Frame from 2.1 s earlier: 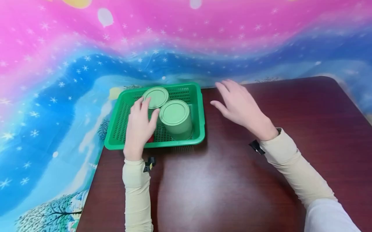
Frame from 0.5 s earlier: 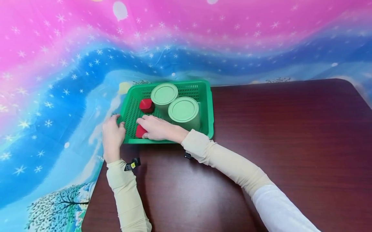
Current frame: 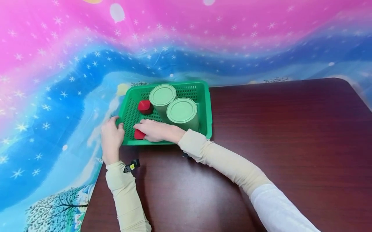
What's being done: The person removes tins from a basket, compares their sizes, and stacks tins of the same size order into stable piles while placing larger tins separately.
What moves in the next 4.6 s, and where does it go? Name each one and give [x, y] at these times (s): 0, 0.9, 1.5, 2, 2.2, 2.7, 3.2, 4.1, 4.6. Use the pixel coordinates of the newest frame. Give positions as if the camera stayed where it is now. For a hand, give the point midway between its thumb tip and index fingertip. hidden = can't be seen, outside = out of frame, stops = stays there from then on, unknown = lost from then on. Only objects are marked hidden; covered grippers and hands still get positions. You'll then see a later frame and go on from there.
red square tin: [141, 133] [144, 113] [217, 78] [248, 80] [256, 84] [264, 100] [263, 109] stops
right hand: [140, 133] [144, 114] [219, 76] [253, 78] [260, 82] [267, 98] [266, 108] [257, 99] [210, 98]

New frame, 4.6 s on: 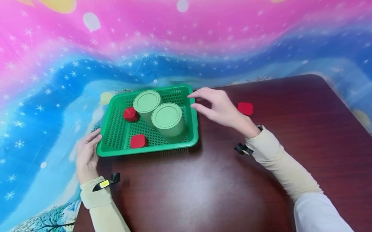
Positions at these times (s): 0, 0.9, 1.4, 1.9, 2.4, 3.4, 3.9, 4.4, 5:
red square tin: [139, 142] [139, 142] [139, 142] [139, 142] [138, 142] [135, 143] [135, 143] [136, 143] [128, 138]
right hand: [191, 102] [129, 126] [125, 132] [122, 138] [126, 143] [131, 143] [132, 144] [135, 143] [128, 139]

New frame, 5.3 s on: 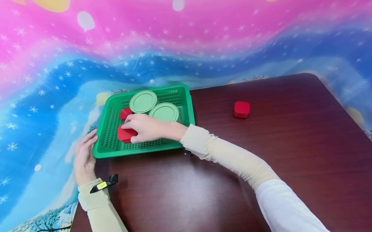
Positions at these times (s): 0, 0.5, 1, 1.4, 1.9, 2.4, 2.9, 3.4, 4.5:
red square tin: [127, 133] [148, 109] [176, 94] [199, 83] [225, 79] [240, 89] [246, 97] [246, 102] [243, 104]
right hand: [127, 135] [148, 108] [177, 92] [203, 80] [229, 75] [243, 85] [250, 94] [249, 99] [246, 102]

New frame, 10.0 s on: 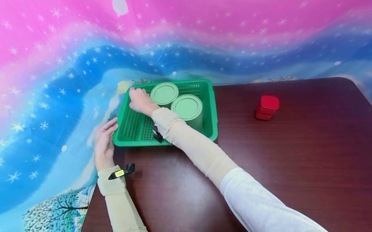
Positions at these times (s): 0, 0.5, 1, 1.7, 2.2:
red square tin: hidden hidden [140, 109] [125, 104] [134, 91]
right hand: [133, 96] [141, 101] [140, 107] [126, 105] [133, 91]

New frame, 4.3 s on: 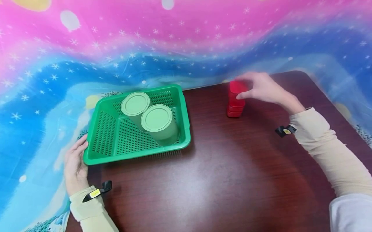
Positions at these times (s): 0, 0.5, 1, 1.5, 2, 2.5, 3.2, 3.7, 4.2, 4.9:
red square tin: [238, 90] [240, 95] [239, 96] [239, 96] [238, 95] [237, 100] stops

